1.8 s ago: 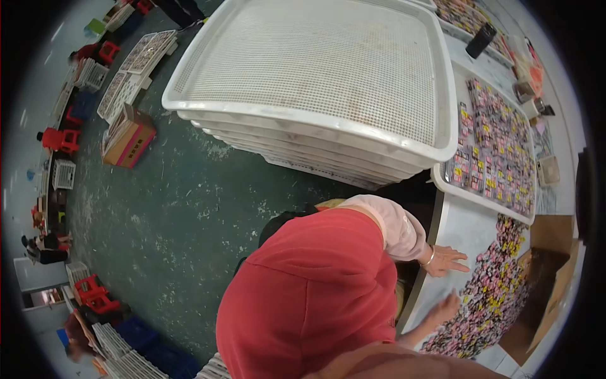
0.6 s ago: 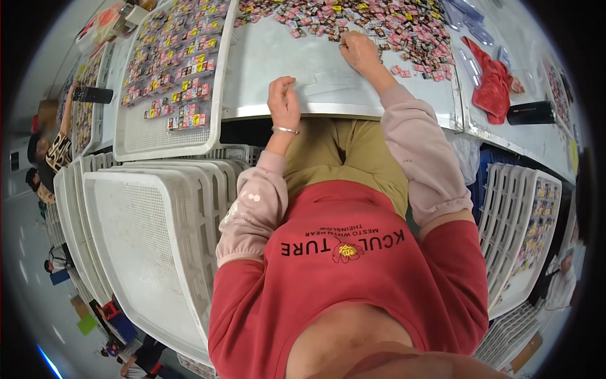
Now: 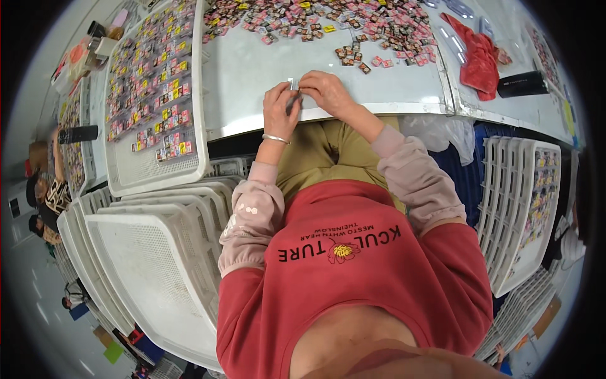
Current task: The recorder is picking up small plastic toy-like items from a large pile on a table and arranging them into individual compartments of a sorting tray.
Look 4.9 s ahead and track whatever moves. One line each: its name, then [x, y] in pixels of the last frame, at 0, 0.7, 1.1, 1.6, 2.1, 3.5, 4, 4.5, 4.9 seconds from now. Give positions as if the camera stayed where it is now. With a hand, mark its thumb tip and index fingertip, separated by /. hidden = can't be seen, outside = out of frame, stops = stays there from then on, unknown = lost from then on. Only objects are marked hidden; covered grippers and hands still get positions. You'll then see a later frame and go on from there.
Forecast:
clear plastic compartment tray: [296, 89] [325, 77] [315, 85] [311, 80] [317, 78] hidden [313, 84] stops
small pink toy packet: hidden [385, 47] [309, 74] [304, 86] hidden hidden hidden hidden hidden
left hand: [298, 99]/[295, 92] [289, 92]/[284, 82] [305, 97]/[306, 87] [301, 100]/[304, 84] [306, 101]/[305, 85] [306, 98]/[300, 87] [309, 104]/[307, 87] [312, 102]/[309, 89] [313, 97]/[301, 81]
right hand: [304, 91]/[301, 89] [377, 61]/[376, 52] [314, 79]/[312, 70] [318, 86]/[309, 79] [333, 41]/[327, 30] [306, 87]/[301, 81] [288, 44]/[284, 25] [342, 26]/[339, 21] [345, 37]/[342, 25]

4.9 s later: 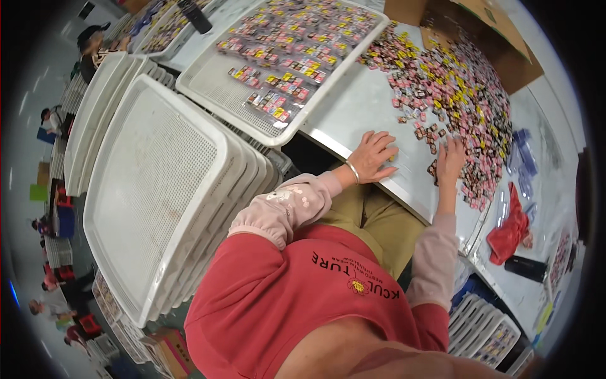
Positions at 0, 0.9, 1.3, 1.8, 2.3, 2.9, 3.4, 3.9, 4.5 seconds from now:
left hand: [393, 168]/[396, 151] [364, 138]/[368, 129] [369, 141]/[370, 135] [371, 146]/[371, 138] [364, 138]/[371, 124] [380, 160]/[389, 137] [379, 159]/[387, 139] [381, 173]/[393, 159] [381, 173]/[392, 157]
right hand: [441, 147]/[446, 138] [441, 130]/[443, 123] [405, 127]/[408, 114] [418, 152]/[422, 145] [459, 146]/[461, 139] [402, 158]/[400, 155] [437, 133]/[440, 132] [440, 135]/[442, 129] [438, 142]/[441, 137]

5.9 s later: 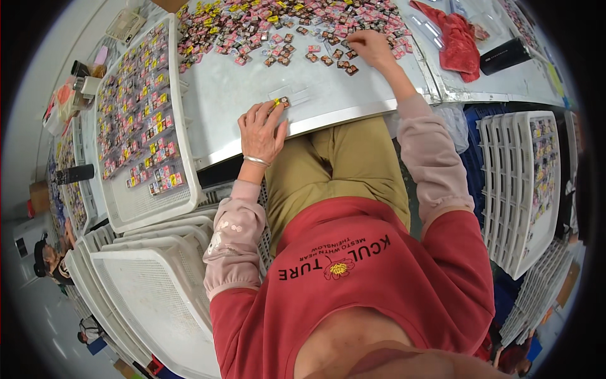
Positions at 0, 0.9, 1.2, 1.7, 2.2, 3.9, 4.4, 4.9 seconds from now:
small black toy packet: [346, 43] [293, 89] [291, 87] [288, 100] stops
left hand: [283, 123]/[283, 106] [290, 117]/[288, 104] [288, 117]/[286, 103] [285, 116]/[285, 105] [288, 119]/[288, 104] [290, 114]/[290, 99] stops
right hand: [354, 41]/[352, 36] [295, 88]/[294, 81] [295, 82]/[290, 81] [293, 94]/[290, 92] [298, 69]/[295, 70] [300, 96]/[297, 91] [301, 97]/[295, 91] [327, 78]/[320, 70]

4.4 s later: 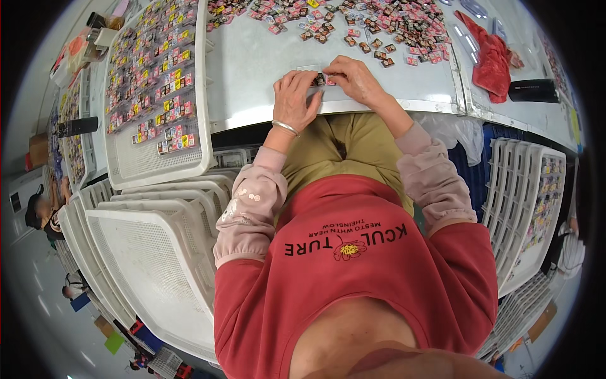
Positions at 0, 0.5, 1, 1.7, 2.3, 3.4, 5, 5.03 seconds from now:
clear plastic compartment tray: [312, 77] [311, 77] [311, 76] [311, 76] [311, 76] [325, 79] [334, 77] [334, 76]
left hand: [319, 93]/[317, 74] [320, 96]/[323, 78] [261, 80]/[258, 69] [291, 50]/[291, 37] [272, 24]/[267, 24] [326, 97]/[330, 78] stops
right hand: [332, 78]/[327, 70] [361, 64]/[356, 55] [411, 60]/[412, 56] [387, 54]/[393, 38] [383, 49]/[389, 31] [340, 80]/[339, 75] [328, 63]/[330, 60] [328, 65]/[330, 62]

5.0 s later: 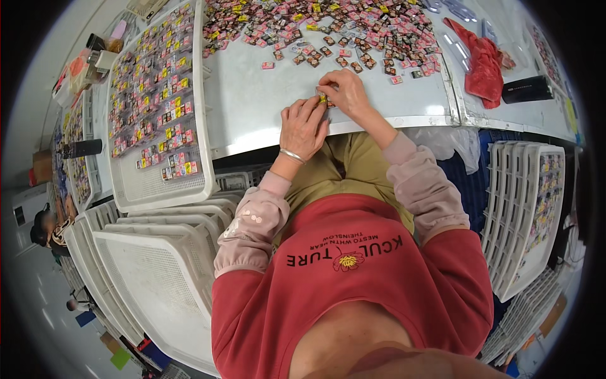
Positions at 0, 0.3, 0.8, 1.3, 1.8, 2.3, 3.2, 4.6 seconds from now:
clear plastic compartment tray: [329, 99] [334, 96] [333, 96] [332, 96] [316, 101] [338, 95] [329, 98] [323, 106]
small brown toy packet: hidden [325, 51] [326, 71] [327, 88] hidden hidden [316, 90] hidden
small black toy packet: hidden hidden hidden hidden [259, 41] [334, 82] [332, 88] hidden
left hand: [324, 123]/[325, 105] [325, 122]/[326, 106] [329, 113]/[322, 87] [330, 113]/[323, 91] [306, 105]/[306, 88] [331, 112]/[330, 93] [313, 102]/[309, 86] [297, 94]/[282, 82]
right hand: [322, 87]/[324, 84] [330, 54]/[328, 54] [328, 72]/[328, 67] [325, 79]/[325, 77] [266, 45]/[263, 41] [336, 80]/[333, 74] [344, 84]/[340, 75] [351, 81]/[343, 73]

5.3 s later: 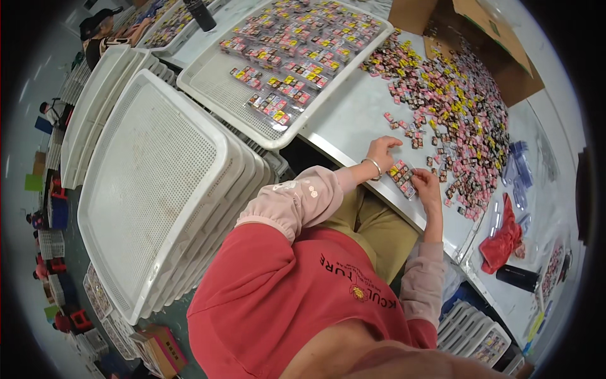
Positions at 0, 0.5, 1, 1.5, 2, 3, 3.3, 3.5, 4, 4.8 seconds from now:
clear plastic compartment tray: [402, 179] [403, 152] hidden hidden hidden [247, 76] stops
left hand: [386, 153]/[400, 142] [391, 138]/[389, 132] [257, 37]/[248, 28] [233, 82]/[231, 81] [235, 59]/[229, 61] [321, 124]/[322, 130] [344, 137]/[346, 147] [367, 156]/[367, 168] stops
right hand: [412, 176]/[412, 169] [417, 152]/[416, 146] [412, 159]/[410, 155] [415, 167]/[415, 162] [416, 166]/[416, 162] [512, 334]/[507, 342] [499, 356]/[490, 367] [489, 371]/outside outside outside

